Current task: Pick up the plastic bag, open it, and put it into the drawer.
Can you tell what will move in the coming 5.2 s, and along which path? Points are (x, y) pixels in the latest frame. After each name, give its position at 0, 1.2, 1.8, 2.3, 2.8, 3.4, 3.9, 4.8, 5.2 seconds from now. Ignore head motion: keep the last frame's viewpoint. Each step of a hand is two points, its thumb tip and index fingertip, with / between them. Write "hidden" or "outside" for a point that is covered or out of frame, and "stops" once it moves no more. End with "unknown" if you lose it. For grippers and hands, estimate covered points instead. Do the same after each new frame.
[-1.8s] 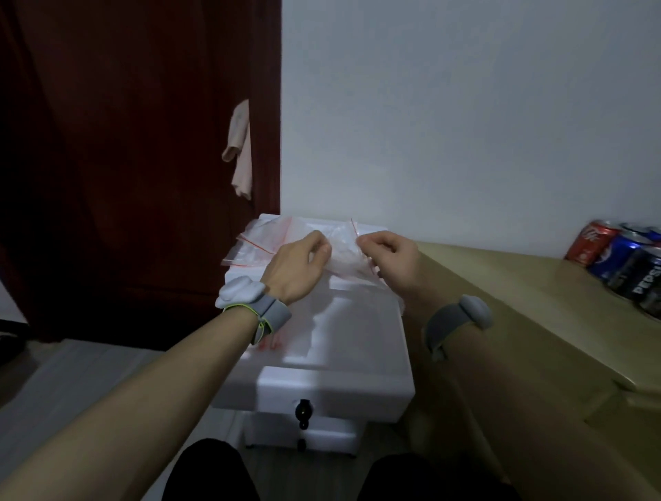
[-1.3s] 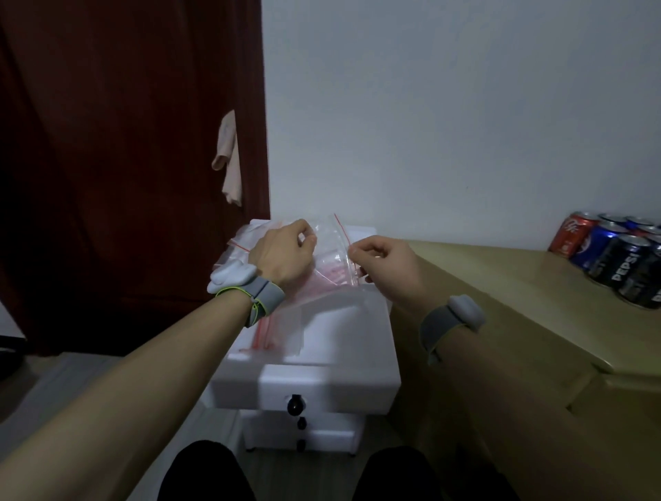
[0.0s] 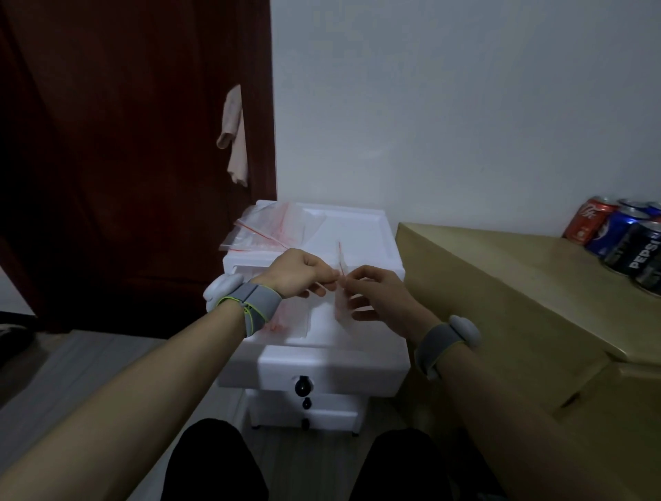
clear outer zip bag: (337, 292) (345, 283) (346, 261) (331, 277) (331, 274) (324, 222) (341, 231) (327, 237) (327, 237)
bundle of pink-striped zip bags: (339, 308) (343, 306) (336, 281) (328, 283) (336, 278) (413, 236) (388, 239) (318, 312) (327, 305)
left hand: (337, 272)/(336, 281) (336, 273)/(329, 287) (351, 303)/(330, 273) (309, 296)/(309, 274) (309, 289)/(314, 260) (305, 229)/(296, 203) (334, 202)/(333, 201) (250, 279)/(248, 264) (239, 298)/(248, 268)
right hand: (339, 279)/(342, 286) (376, 267)/(369, 271) (373, 252)/(364, 258) (341, 279)/(348, 267) (355, 273)/(356, 269) (439, 243)/(437, 247) (418, 248)/(415, 254) (328, 315)/(332, 322) (329, 307)/(328, 307)

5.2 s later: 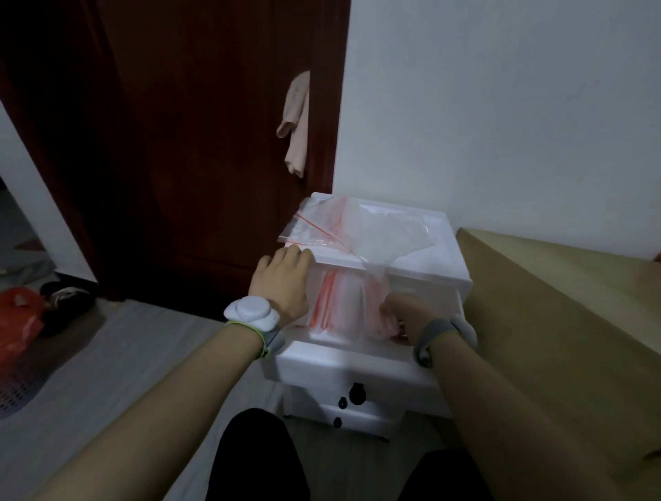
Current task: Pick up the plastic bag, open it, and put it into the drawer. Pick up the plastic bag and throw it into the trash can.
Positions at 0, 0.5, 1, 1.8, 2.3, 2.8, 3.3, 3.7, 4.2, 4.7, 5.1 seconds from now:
clear outer zip bag: (390, 237) (390, 237) (390, 237) (390, 237) (422, 247) (566, 326) outside outside outside outside outside
left hand: (296, 293)/(306, 262) (300, 288)/(309, 258) (301, 286)/(308, 257) (305, 286)/(309, 258) (340, 294)/(351, 267) (480, 309)/(483, 285) (628, 393)/outside (626, 413)/outside (623, 412)/outside (612, 404)/outside (564, 370)/(578, 347)
right hand: (386, 311)/(385, 312) (373, 305)/(379, 314) (371, 315)/(373, 317) (391, 278)/(385, 254) (444, 265)/(437, 270) (586, 334)/(577, 334) outside outside outside outside (621, 401)/(614, 391)

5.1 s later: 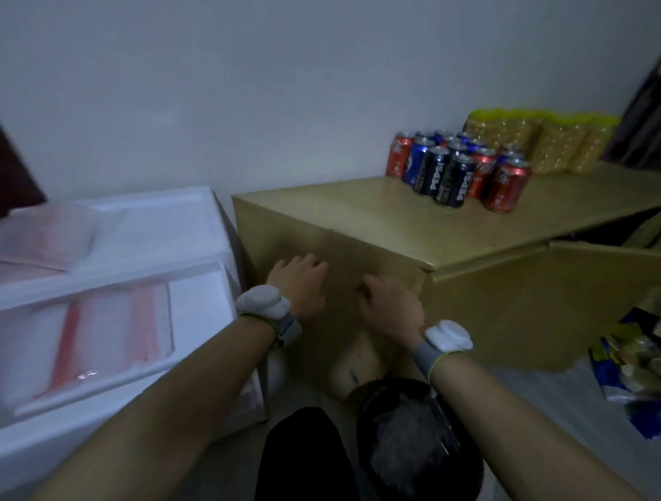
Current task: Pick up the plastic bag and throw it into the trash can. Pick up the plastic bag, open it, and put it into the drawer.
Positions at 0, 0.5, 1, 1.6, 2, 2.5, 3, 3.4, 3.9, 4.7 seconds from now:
clear outer zip bag: (46, 236) (46, 236) (46, 236) (51, 235) (67, 239) (81, 229) (131, 297) (161, 307) (161, 306) (140, 312)
bundle of red-striped zip bags: (52, 234) (52, 234) (52, 234) (44, 232) (51, 240) (46, 257) (137, 317) (166, 329) (166, 329) (154, 331)
left hand: (321, 288)/(329, 264) (114, 264)/(127, 232) outside outside/(13, 250) (37, 244)/(47, 249) (55, 203)/(75, 190) (94, 247)/(99, 237) (144, 284)/(152, 280) (134, 283)/(141, 288) (95, 292)/(99, 299)
right hand: (359, 292)/(358, 285) (186, 251)/(183, 242) (87, 287)/(103, 277) (88, 284)/(110, 270) (79, 287)/(104, 277) (91, 202)/(103, 210) (117, 234)/(113, 240) (145, 275)/(150, 297) (146, 278)/(149, 289) (123, 274)/(133, 291)

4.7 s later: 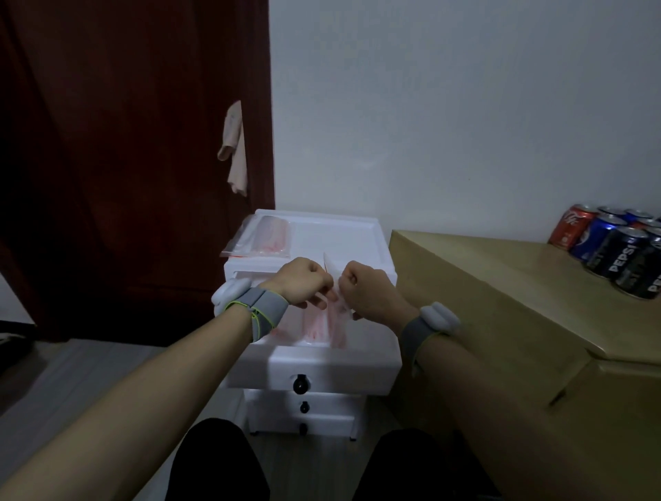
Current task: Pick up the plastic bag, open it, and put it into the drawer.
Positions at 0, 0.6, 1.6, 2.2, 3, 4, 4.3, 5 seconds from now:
clear outer zip bag: (334, 305) (326, 306) (340, 274) (325, 280) (310, 236) (338, 246) stops
bundle of red-striped zip bags: (336, 322) (328, 317) (330, 279) (326, 287) (373, 249) (336, 260) (303, 284) (341, 306)
left hand: (330, 282)/(331, 287) (308, 276)/(305, 284) (338, 323)/(322, 284) (294, 289)/(307, 271) (282, 248)/(271, 225) (317, 216)/(310, 233) (292, 239)/(283, 252) (274, 283)/(285, 260)
right hand: (346, 275)/(349, 288) (371, 274)/(370, 285) (350, 270)/(342, 275) (336, 268)/(336, 267) (390, 256)/(397, 251) (350, 264)/(353, 262) (312, 278)/(310, 280) (349, 303)/(350, 305)

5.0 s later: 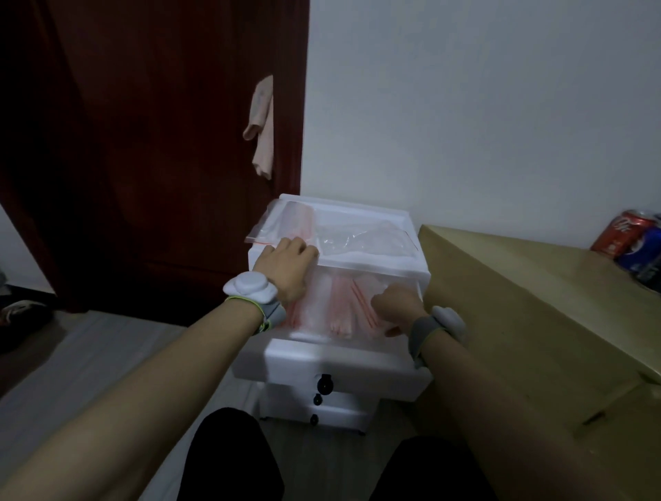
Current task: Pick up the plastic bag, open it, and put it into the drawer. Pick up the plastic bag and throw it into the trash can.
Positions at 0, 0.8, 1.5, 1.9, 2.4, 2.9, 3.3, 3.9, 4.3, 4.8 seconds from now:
clear outer zip bag: (367, 241) (367, 241) (367, 241) (367, 241) (367, 241) (379, 251) (471, 280) (584, 434) outside outside
left hand: (300, 274)/(313, 250) (295, 280)/(311, 256) (298, 283)/(311, 259) (299, 283)/(311, 261) (301, 286)/(314, 262) (300, 285)/(311, 261) (415, 285)/(407, 269) (576, 381)/(613, 331) (565, 393)/(608, 338) (563, 392)/(604, 340)
right hand: (378, 301)/(379, 302) (374, 304)/(374, 307) (366, 305)/(369, 309) (371, 310)/(371, 313) (374, 256)/(379, 255) (401, 261)/(398, 265) (500, 300)/(497, 301) (609, 463)/(608, 476) outside outside

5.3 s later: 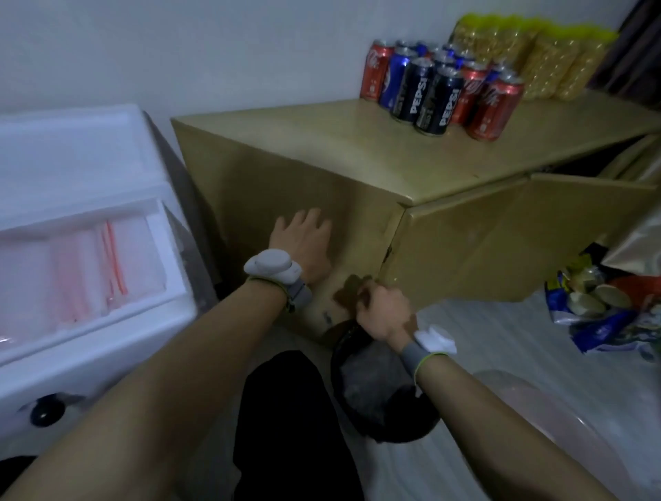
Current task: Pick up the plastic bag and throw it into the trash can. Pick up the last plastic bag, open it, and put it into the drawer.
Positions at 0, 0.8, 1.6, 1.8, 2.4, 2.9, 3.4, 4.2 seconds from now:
clear zip bag packed with smaller bags: outside outside outside outside outside outside (4, 264) (10, 271)
left hand: (326, 254)/(329, 216) outside outside outside outside outside outside outside
right hand: (360, 303)/(363, 295) (85, 200)/(82, 192) (14, 227)/(19, 205) (20, 230)/(21, 208) outside outside outside outside/(23, 231)

